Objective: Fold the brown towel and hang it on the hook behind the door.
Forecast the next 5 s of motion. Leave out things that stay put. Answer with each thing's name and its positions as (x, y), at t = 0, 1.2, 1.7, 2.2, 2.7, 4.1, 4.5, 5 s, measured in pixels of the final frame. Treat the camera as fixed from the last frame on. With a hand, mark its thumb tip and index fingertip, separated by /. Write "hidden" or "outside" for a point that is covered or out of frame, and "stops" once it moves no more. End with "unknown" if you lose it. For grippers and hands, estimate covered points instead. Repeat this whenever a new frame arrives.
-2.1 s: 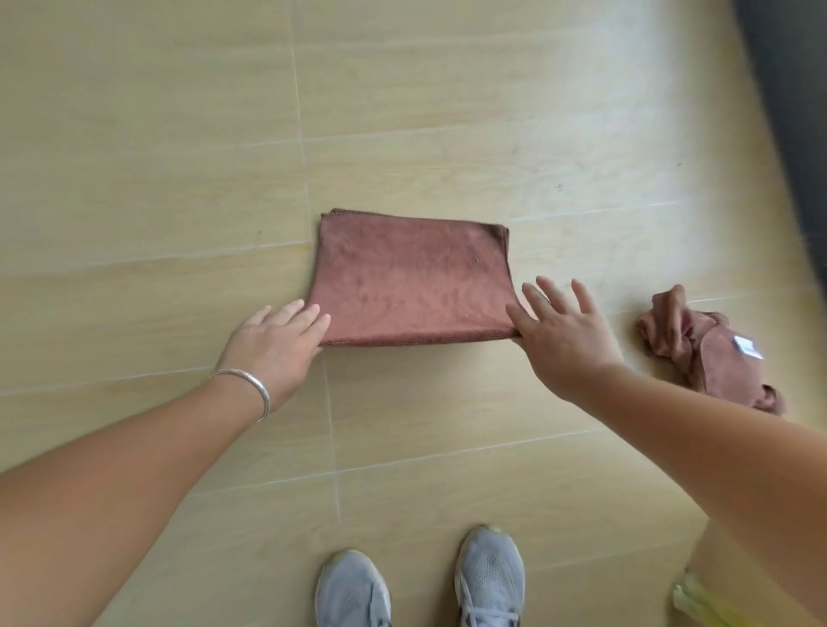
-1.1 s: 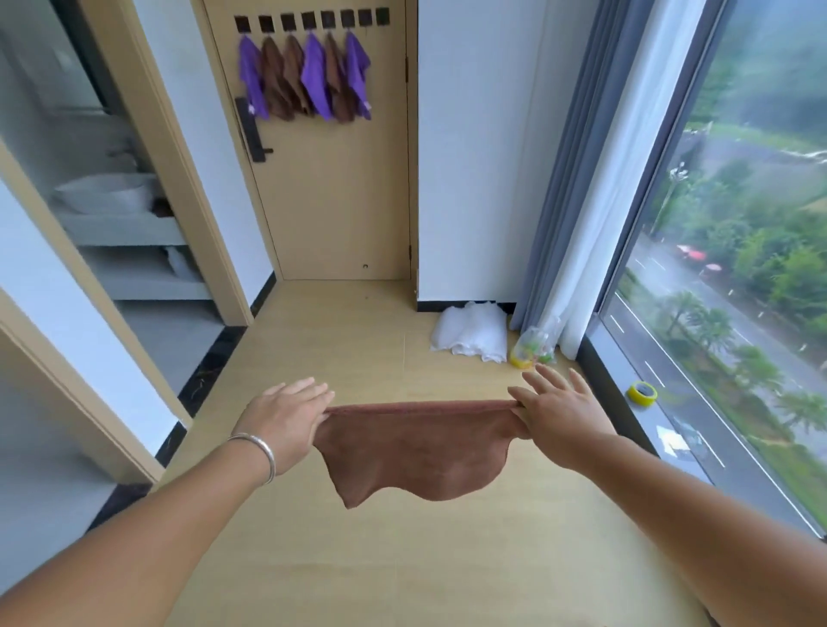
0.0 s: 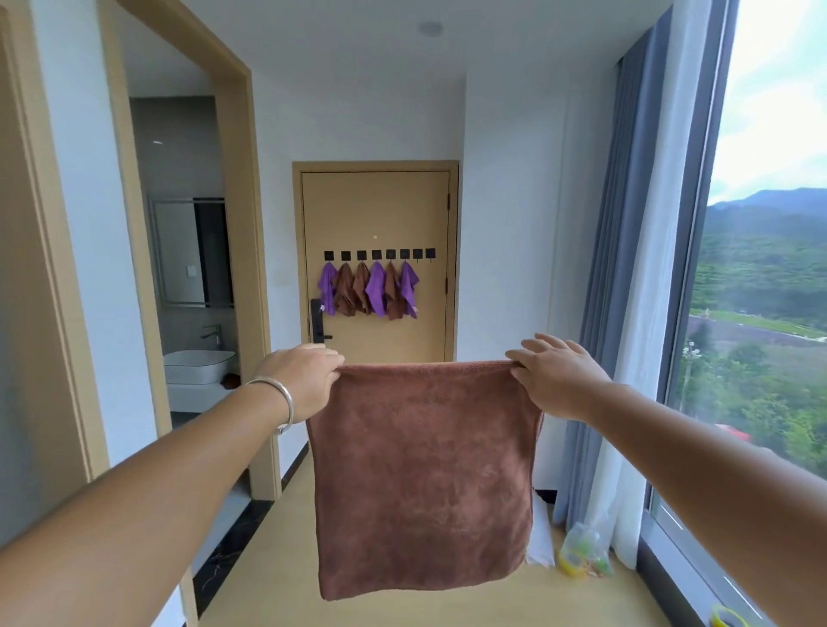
brown towel: (424, 476) (419, 354) (397, 330) (405, 316) (408, 306) (417, 282) (415, 284) (420, 291)
left hand: (335, 364)/(336, 378) (370, 304)/(374, 298) (362, 289)/(367, 284) (374, 285)/(377, 281) (383, 280)/(384, 277) (401, 260)/(410, 257) (408, 265)/(410, 267) (416, 279)/(412, 280)
right hand: (513, 364)/(505, 350) (462, 302)/(459, 296) (435, 288)/(434, 284) (434, 283)/(434, 280) (433, 278)/(432, 277) (429, 261)/(425, 257) (426, 265)/(425, 264) (422, 281)/(421, 279)

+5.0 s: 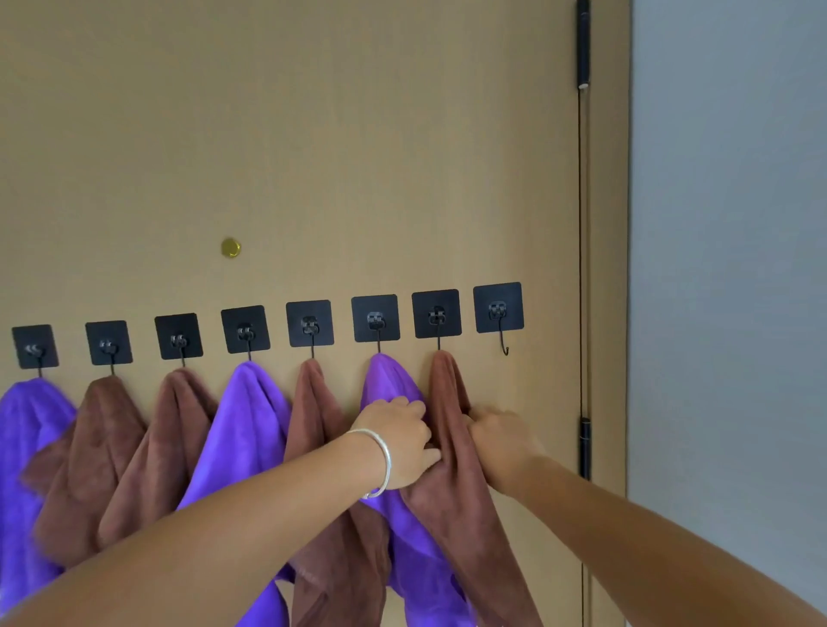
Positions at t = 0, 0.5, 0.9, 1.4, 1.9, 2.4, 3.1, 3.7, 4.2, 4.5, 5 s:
brown towel: (463, 504) (472, 521) (472, 521) (472, 521) hidden hidden hidden hidden hidden hidden hidden
left hand: (438, 445)/(417, 437) (419, 445)/(408, 441) (489, 404)/(484, 382) outside unknown
right hand: (466, 437)/(460, 422) (501, 449)/(492, 433) (562, 426)/(577, 389) outside unknown

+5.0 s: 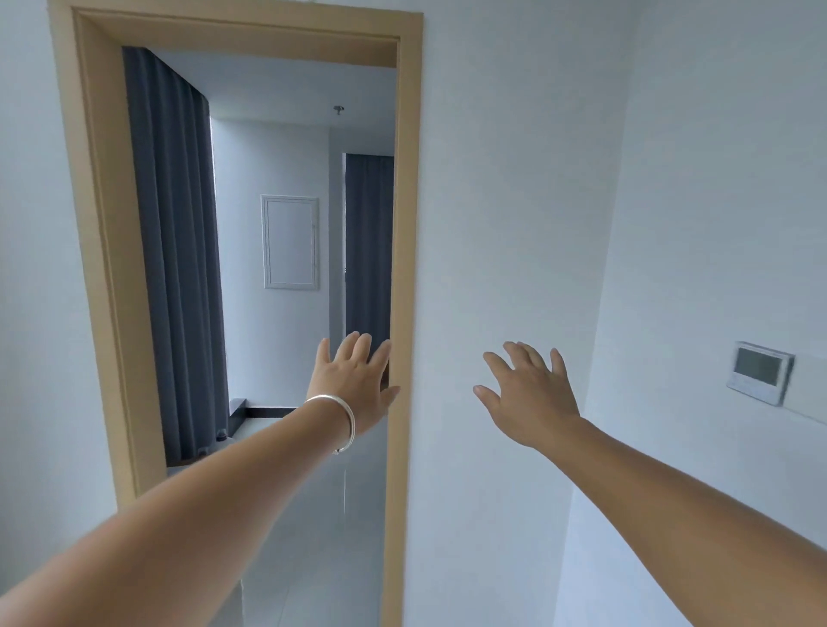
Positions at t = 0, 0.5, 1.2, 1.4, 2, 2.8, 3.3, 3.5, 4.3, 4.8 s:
left hand: (398, 380)/(386, 334) (276, 371)/(263, 340) outside outside unknown
right hand: (480, 383)/(489, 352) (331, 362)/(335, 341) (13, 414)/(1, 390) outside outside outside outside outside unknown

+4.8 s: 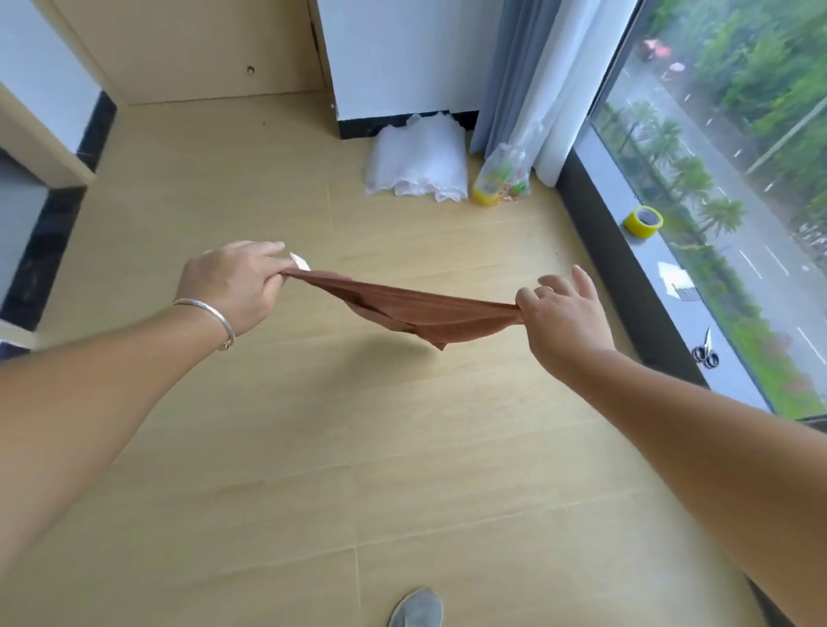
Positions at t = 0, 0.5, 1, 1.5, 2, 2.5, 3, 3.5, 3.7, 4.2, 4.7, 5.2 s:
brown towel: (420, 314) (395, 490) (411, 561) (411, 532) (413, 528) (403, 482) (404, 479) (402, 495) (403, 533) (379, 563) hidden hidden
left hand: (278, 270)/(298, 269) (278, 600)/(289, 585) outside (338, 484)/(340, 486) (384, 527)/(382, 497) (383, 502)/(377, 470) (361, 551)/(368, 525) (348, 543)/(352, 516) (334, 536)/(338, 505) (219, 543)/(246, 481) unknown
right hand: (548, 313)/(526, 309) (504, 578)/(479, 556) outside (466, 466)/(459, 462) (437, 503)/(434, 478) (421, 496)/(420, 465) (453, 549)/(445, 521) (459, 527)/(454, 501) (469, 523)/(463, 493) (517, 503)/(498, 436) unknown

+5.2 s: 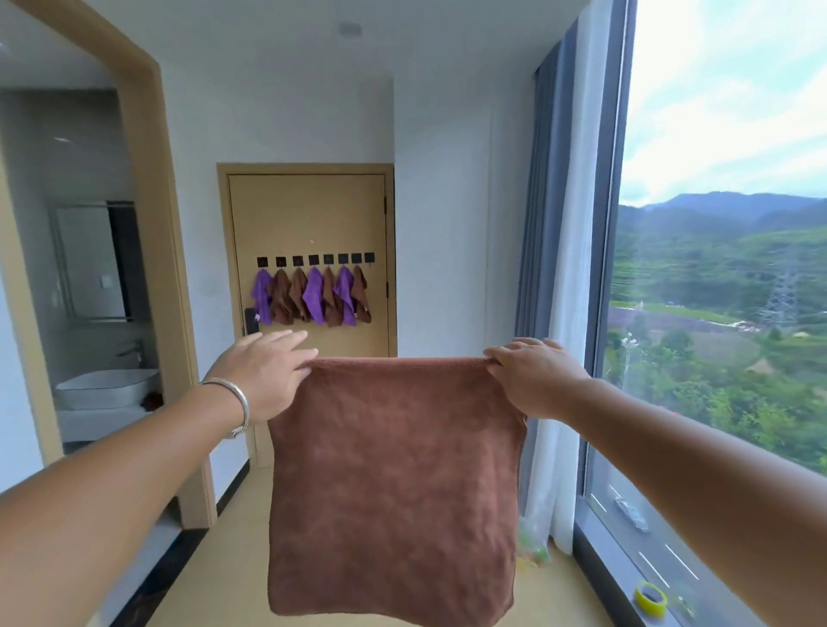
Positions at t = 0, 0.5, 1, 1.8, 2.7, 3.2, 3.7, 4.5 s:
brown towel: (397, 485) (355, 455) (332, 439) (354, 358) (348, 321) (354, 307) (354, 297) (371, 287)
left hand: (307, 362)/(316, 344) (263, 353)/(274, 337) (259, 353)/(266, 342) (307, 316)/(309, 312) (318, 294)/(320, 291) (328, 274)/(327, 274) (331, 269)/(332, 267) (357, 262)/(362, 261)
right hand: (491, 360)/(484, 353) (441, 339)/(436, 337) (401, 340)/(400, 340) (397, 312)/(394, 311) (378, 292)/(378, 294) (377, 270)/(379, 274) (377, 268)/(379, 271) (378, 261)/(379, 261)

